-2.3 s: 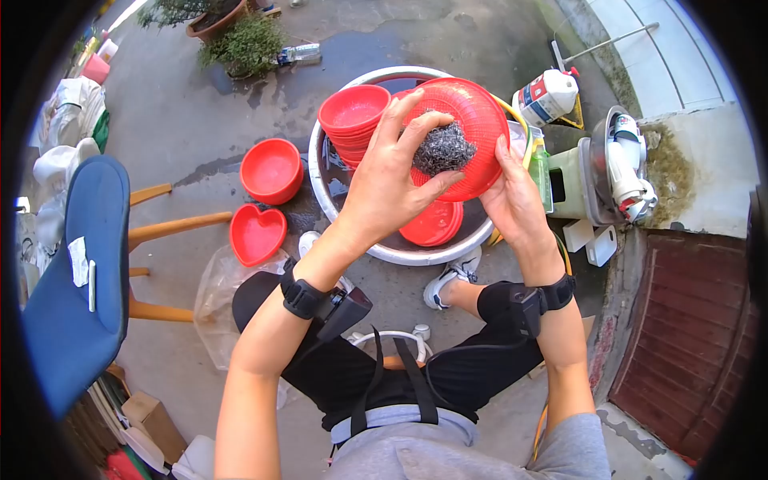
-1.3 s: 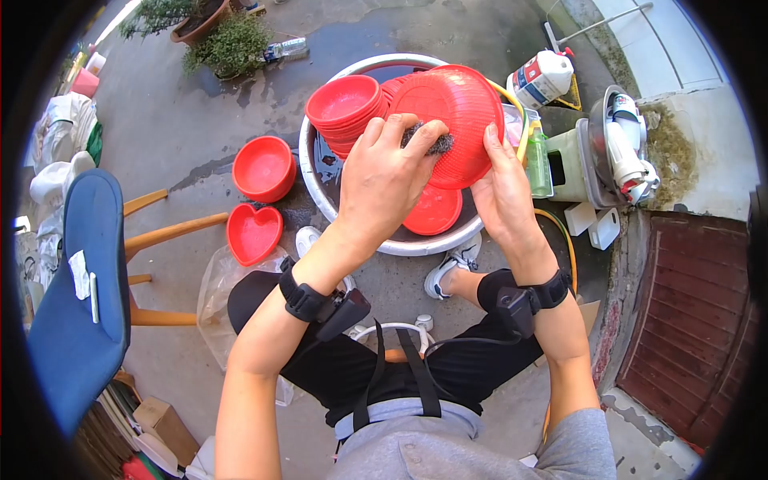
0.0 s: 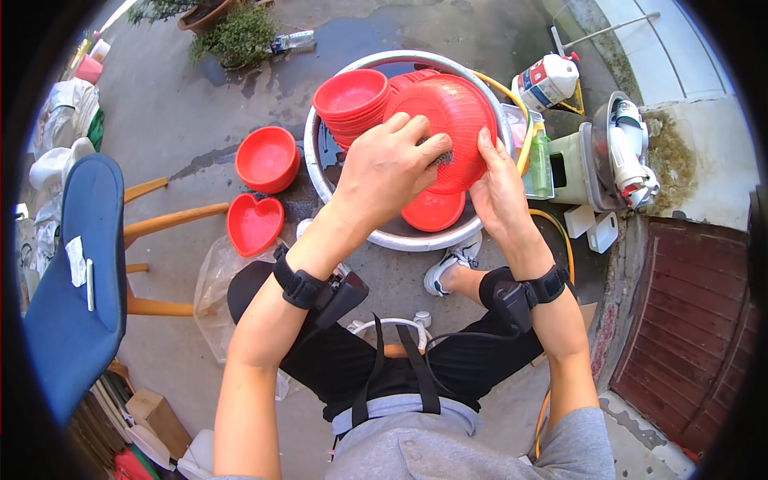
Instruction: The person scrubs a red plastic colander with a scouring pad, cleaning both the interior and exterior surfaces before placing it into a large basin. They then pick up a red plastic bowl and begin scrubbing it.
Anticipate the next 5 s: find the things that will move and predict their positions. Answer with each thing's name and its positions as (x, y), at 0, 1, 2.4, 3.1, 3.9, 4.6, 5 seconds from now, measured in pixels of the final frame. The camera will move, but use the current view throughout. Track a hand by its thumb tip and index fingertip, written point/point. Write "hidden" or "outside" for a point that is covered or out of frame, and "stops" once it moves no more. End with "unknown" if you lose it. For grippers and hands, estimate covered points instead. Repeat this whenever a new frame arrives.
red plastic colander: (440, 133) (440, 135) (454, 115) (451, 86) (446, 108) (448, 113) (440, 115)
steel wool scouring pad: (434, 154) (436, 152) (416, 158) (372, 143) (433, 115) (421, 116) (411, 117)
left hand: (431, 166)/(444, 146) (433, 163)/(442, 143) (428, 157)/(415, 140) (386, 105)/(376, 103) (451, 130)/(432, 92) (421, 136)/(436, 111) (410, 144)/(432, 126)
right hand: (487, 130)/(468, 118) (486, 129)/(466, 119) (476, 127)/(461, 118) (487, 142)/(500, 87) (470, 154)/(459, 133) (467, 159)/(458, 137) (463, 159)/(455, 132)

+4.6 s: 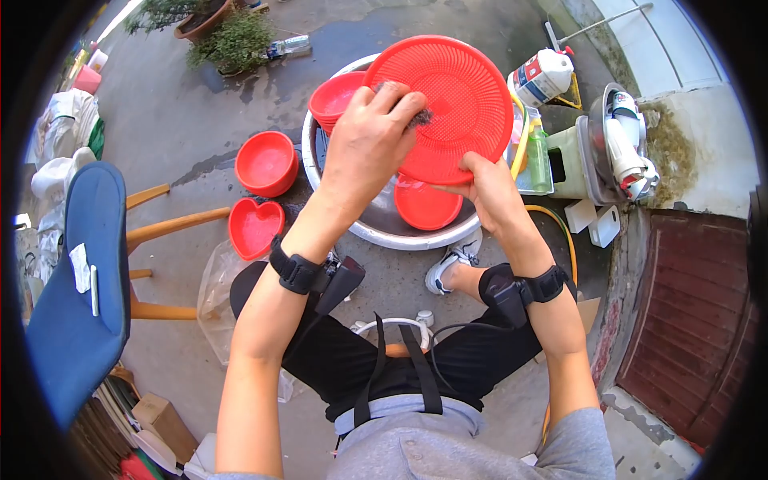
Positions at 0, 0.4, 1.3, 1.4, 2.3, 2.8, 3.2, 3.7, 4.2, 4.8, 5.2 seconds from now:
red plastic colander: (438, 110) (430, 112) (409, 112) (408, 118) (390, 121) (335, 139) (341, 145) (341, 149) (360, 131) (367, 129) (361, 133)
steel wool scouring pad: (410, 114) (401, 115) (406, 133) (405, 133) (396, 135) (346, 150) (347, 149) (358, 155) (360, 143) (366, 139) (375, 142)
left hand: (412, 134)/(425, 108) (401, 142)/(422, 123) (419, 162)/(429, 143) (417, 163)/(426, 145) (420, 161)/(424, 137) (384, 168)/(376, 140) (376, 171)/(368, 150) (394, 173)/(388, 151) (382, 159)/(378, 138) (384, 150)/(379, 133) (403, 162)/(399, 144)
right hand: (459, 155)/(450, 133) (455, 154)/(446, 129) (437, 140)/(437, 128) (437, 142)/(440, 130) (428, 141)/(436, 118) (374, 148)/(388, 130) (375, 150)/(393, 136) (381, 149)/(395, 139) (407, 126)/(407, 136) (419, 126)/(410, 134) (408, 133)/(409, 138)

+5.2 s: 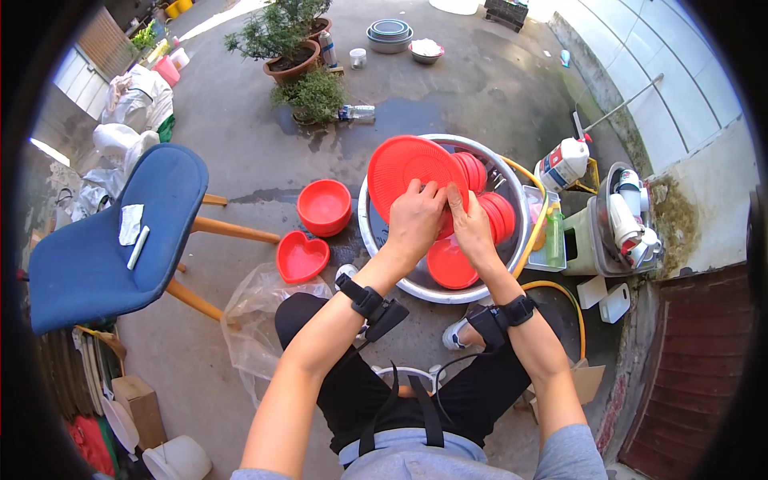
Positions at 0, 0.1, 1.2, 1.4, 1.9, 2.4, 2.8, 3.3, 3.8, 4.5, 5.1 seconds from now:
red plastic colander: (418, 185) (416, 187) (415, 259) (419, 260) (452, 227) (470, 177) (489, 175) (467, 176) (465, 177) (450, 167) (450, 173)
steel wool scouring pad: (426, 193) (425, 193) (414, 250) (418, 254) (423, 242) (450, 193) (449, 185) (468, 189) (471, 198) (442, 191) (451, 197)
left hand: (444, 211)/(442, 197) (442, 209)/(440, 197) (415, 256)/(417, 244) (419, 261)/(419, 250) (432, 246)/(425, 240) (451, 174)/(452, 175) (454, 180)/(448, 169) (474, 199)/(476, 185) (476, 211)/(481, 199) (419, 175)/(426, 179) (421, 182)/(421, 175)
right hand: (450, 187)/(449, 195) (448, 187)/(449, 196) (430, 265)/(430, 268) (434, 267)/(433, 273) (466, 240)/(477, 231) (492, 195)/(495, 193) (506, 205)/(508, 190) (487, 211)/(494, 189) (485, 212)/(490, 191) (476, 188)/(475, 185) (451, 208)/(458, 179)

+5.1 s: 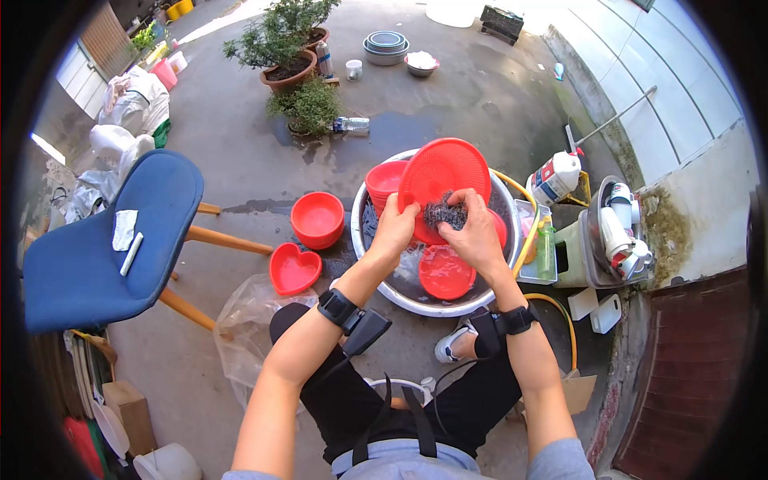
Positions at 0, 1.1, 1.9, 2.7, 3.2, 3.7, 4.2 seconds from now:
left hand: (415, 198)/(416, 191) (424, 214)/(419, 188) (422, 220)/(419, 196) (428, 224)/(427, 195) stops

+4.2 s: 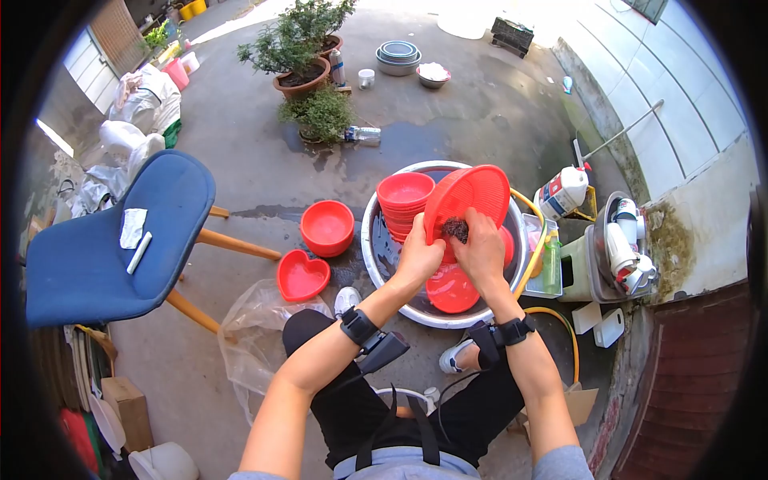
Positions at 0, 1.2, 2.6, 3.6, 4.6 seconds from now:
red plastic colander: (467, 210) (452, 214) (433, 255) (428, 276) (469, 208)
steel wool scouring pad: (455, 229) (442, 234) (430, 266) (433, 282) (477, 218)
left hand: (438, 240)/(437, 212) (423, 241)/(422, 222) (415, 274)/(415, 261) (405, 281)/(407, 273) (439, 235)/(445, 208)
right hand: (453, 237)/(463, 221) (441, 242)/(446, 224) (429, 276)/(433, 259) (434, 289)/(436, 274) (477, 228)/(483, 210)

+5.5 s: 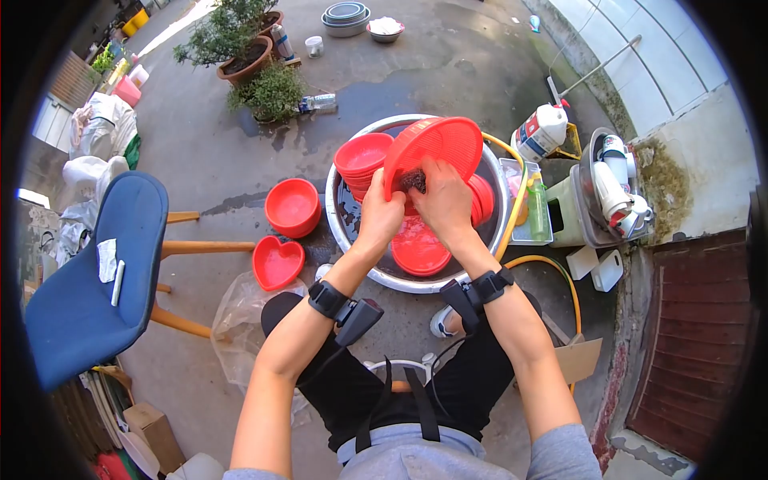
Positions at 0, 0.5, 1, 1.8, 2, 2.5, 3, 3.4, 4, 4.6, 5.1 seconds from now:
red plastic colander: (432, 163) (430, 160) (426, 162) (413, 163) (407, 158) (432, 155) (423, 158) (436, 147) (440, 144) (421, 154) (412, 163)
steel wool scouring pad: (412, 181) (418, 176) (420, 177) (425, 166) (419, 165) (429, 167) (409, 178) (400, 168) (379, 163) (417, 175) (407, 174)
left hand: (398, 192)/(398, 165) (394, 195)/(395, 170) (393, 196)/(394, 169) (402, 203)/(406, 182) (394, 200)/(399, 181) (408, 170)/(379, 127) (412, 180)/(399, 153) (397, 157)/(391, 147) (392, 147)/(387, 146) (419, 186)/(419, 163) (411, 185)/(405, 163)
right hand: (414, 190)/(423, 173) (416, 185)/(427, 165) (418, 185)/(427, 165) (421, 179)/(432, 135) (441, 162)/(470, 121) (458, 176)/(454, 162) (457, 189)/(465, 154) (468, 184)/(477, 148) (459, 182)/(472, 152) (450, 192)/(459, 157) (444, 200)/(452, 163)

